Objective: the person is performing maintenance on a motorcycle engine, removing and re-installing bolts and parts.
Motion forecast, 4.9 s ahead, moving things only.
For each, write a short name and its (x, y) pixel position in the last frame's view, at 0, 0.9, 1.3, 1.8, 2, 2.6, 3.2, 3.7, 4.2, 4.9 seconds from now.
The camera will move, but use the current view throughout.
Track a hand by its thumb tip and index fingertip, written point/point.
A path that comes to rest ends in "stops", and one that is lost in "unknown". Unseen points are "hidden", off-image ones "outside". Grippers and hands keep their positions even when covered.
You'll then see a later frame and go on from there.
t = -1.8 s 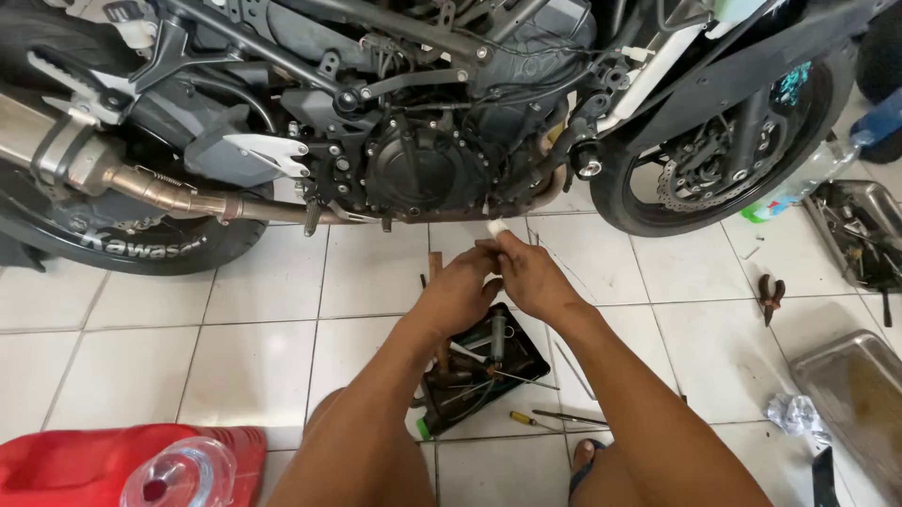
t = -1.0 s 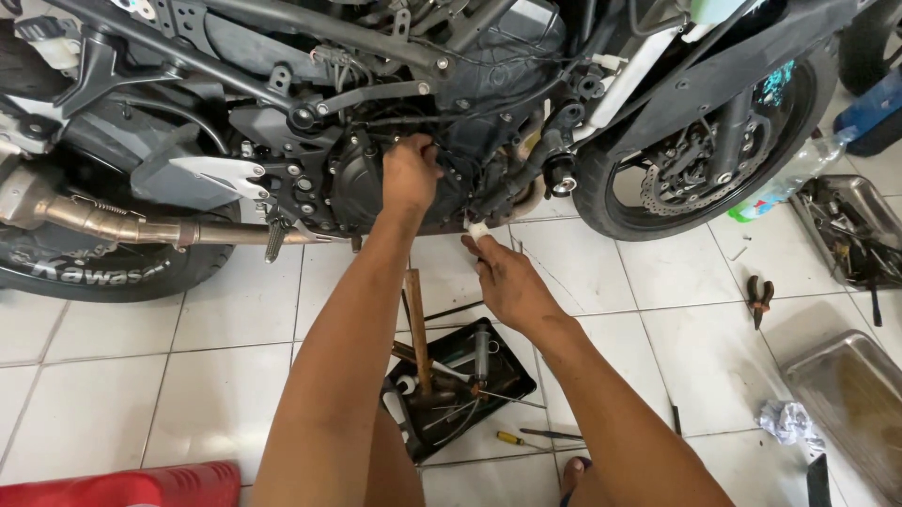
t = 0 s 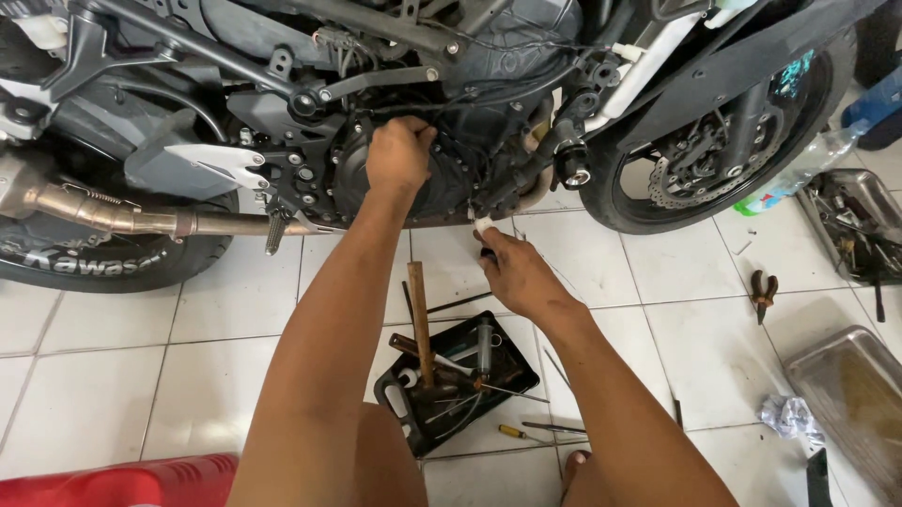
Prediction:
left hand: (428, 134)/(426, 132) (463, 151)/(462, 147) (465, 219)/(463, 216) (486, 191)/(479, 189) (470, 177)/(468, 176) (436, 136)/(419, 125) (435, 127)/(430, 132) (442, 133)/(431, 135) (424, 123)/(411, 129) (437, 138)/(423, 132)
right hand: (483, 259)/(480, 249) (486, 270)/(485, 263) (515, 250)/(510, 233) (502, 254)/(500, 238) (503, 253)/(500, 238) (506, 260)/(502, 242) (474, 184)/(492, 175) (480, 164)/(489, 157) (486, 164)/(492, 155) (488, 175)/(494, 170)

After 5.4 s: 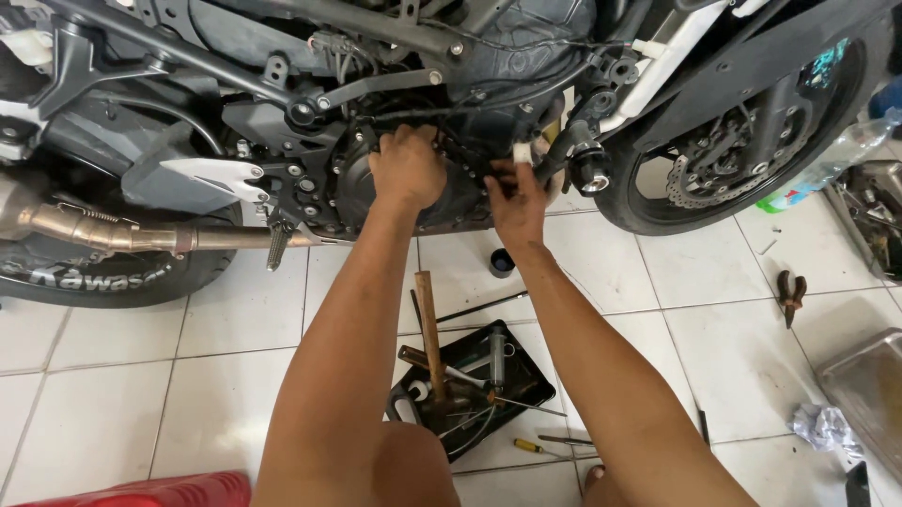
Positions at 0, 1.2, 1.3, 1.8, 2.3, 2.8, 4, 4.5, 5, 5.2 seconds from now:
left hand: (439, 155)/(433, 142) (444, 138)/(432, 142) (445, 138)/(433, 141) (446, 142)/(439, 144) (459, 246)/(459, 237) (458, 222)/(461, 217) (469, 214)/(472, 210) (494, 229)/(498, 224) (485, 209)/(477, 200) (484, 208)/(480, 205)
right hand: (488, 175)/(497, 165) (486, 171)/(499, 172) (492, 175)/(504, 168) (497, 198)/(510, 173) (490, 205)/(509, 177) (481, 208)/(504, 181) (479, 211)/(500, 178) (484, 206)/(505, 172) (488, 206)/(504, 185) (484, 204)/(505, 185)

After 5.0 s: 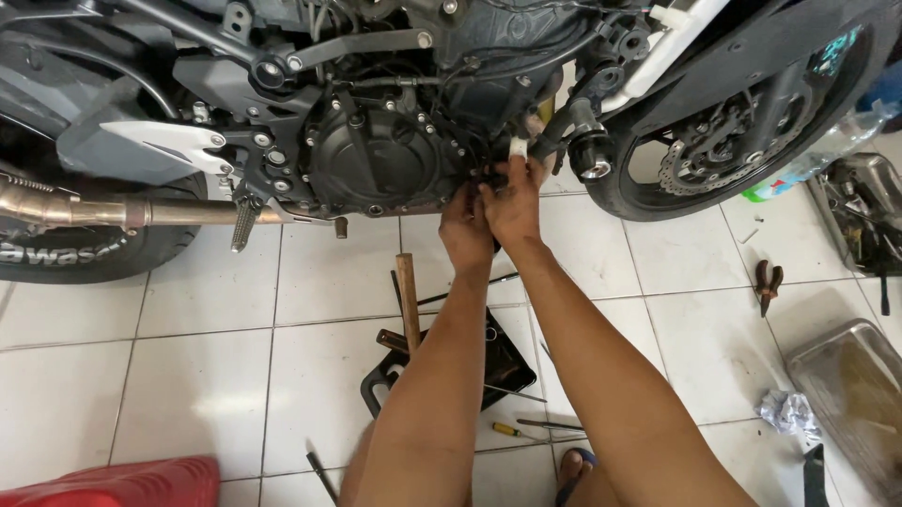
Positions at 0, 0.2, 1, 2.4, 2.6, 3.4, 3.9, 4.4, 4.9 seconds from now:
left hand: (479, 192)/(471, 180) (477, 190)/(473, 186) (476, 189)/(475, 185) (445, 260)/(441, 241) (427, 226)/(437, 227) (450, 214)/(452, 205) (456, 212)/(443, 208) (456, 208)/(443, 205) (456, 212)/(451, 207)
right hand: (482, 187)/(500, 166) (478, 185)/(501, 166) (476, 178)/(498, 166) (471, 171)/(510, 143) (469, 177)/(519, 135) (469, 185)/(505, 148) (474, 185)/(505, 150) (474, 185)/(502, 156) (468, 187)/(498, 155)

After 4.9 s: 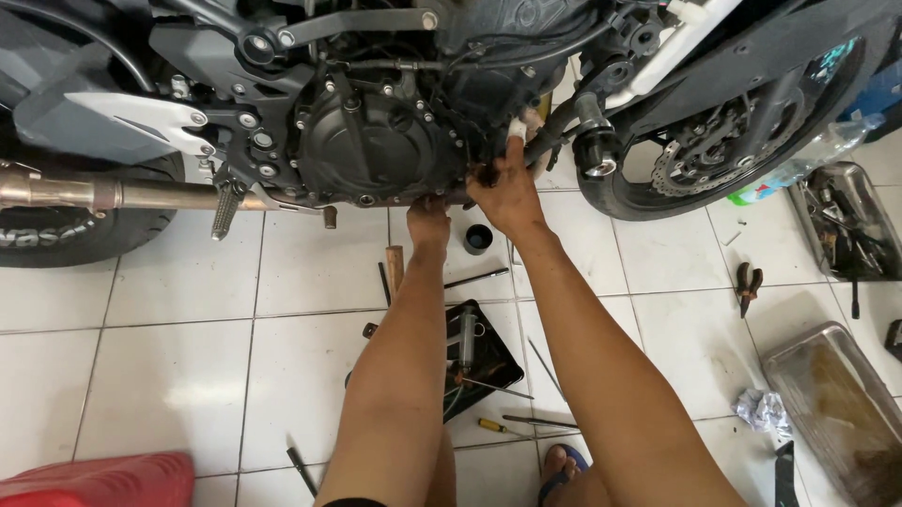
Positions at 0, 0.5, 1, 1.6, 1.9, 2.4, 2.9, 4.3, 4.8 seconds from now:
left hand: (447, 204)/(441, 200) (449, 213)/(436, 203) (435, 195)/(436, 204) (438, 197)/(443, 191) (412, 217)/(417, 217) (348, 230)/(341, 239) (339, 257)/(345, 249) (385, 220)/(394, 210) (381, 176)/(381, 165)
right hand: (462, 180)/(494, 149) (462, 177)/(491, 147) (462, 178)/(499, 139) (465, 177)/(502, 140) (485, 184)/(516, 146) (512, 228)/(521, 191) (528, 297)/(523, 257) (462, 227)/(475, 210) (451, 148)/(464, 123)

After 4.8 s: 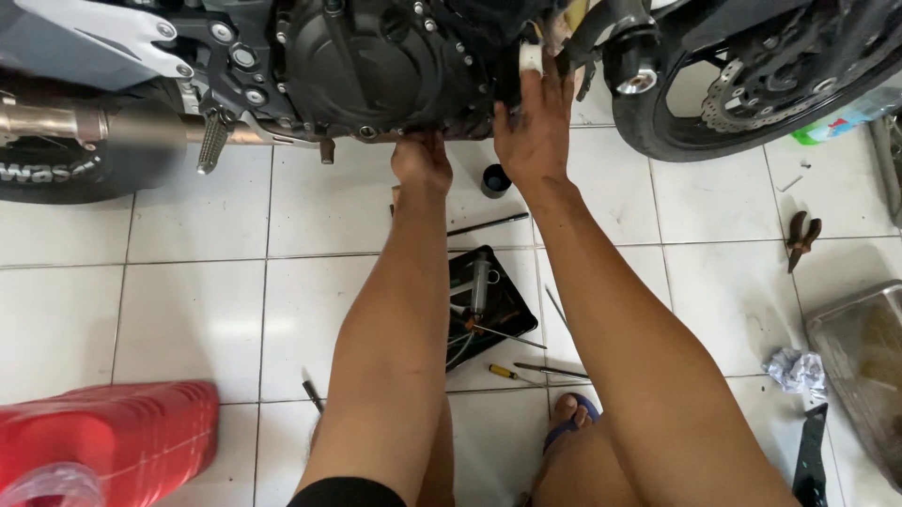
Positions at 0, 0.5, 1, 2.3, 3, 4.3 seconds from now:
left hand: (417, 133)/(417, 120) (409, 134)/(411, 123) (419, 139)/(416, 127) (444, 160)/(436, 135) (417, 132)/(414, 121) (384, 130)/(387, 128)
right hand: (503, 101)/(521, 70) (506, 97)/(526, 52) (506, 108)/(527, 52) (499, 108)/(532, 52) (498, 109)/(531, 46) (498, 120)/(526, 64)

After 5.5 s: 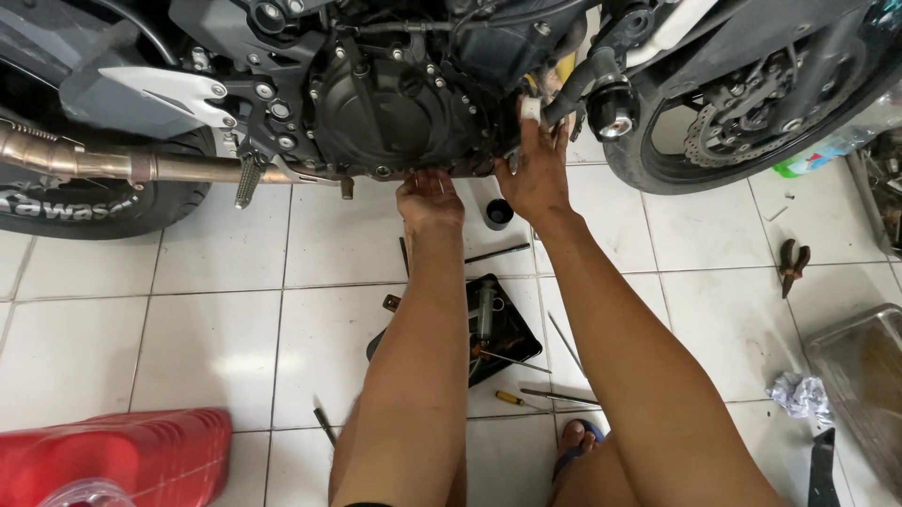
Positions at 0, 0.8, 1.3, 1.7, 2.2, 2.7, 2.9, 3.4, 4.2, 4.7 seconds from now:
left hand: (409, 179)/(412, 172) (400, 175)/(409, 165) (406, 182)/(406, 170) (409, 177)/(412, 168) (408, 177)/(414, 169) (409, 174)/(417, 167) (412, 172)/(421, 167) (415, 172)/(423, 164) (420, 174)/(431, 164) (414, 176)/(419, 169)
right hand: (496, 162)/(524, 101) (499, 164)/(524, 104) (496, 164)/(523, 102) (493, 164)/(522, 103) (493, 162)/(517, 116) (493, 162)/(517, 120) (494, 162)/(518, 118) (493, 163)/(517, 115) (492, 162)/(521, 104) (493, 163)/(516, 114)

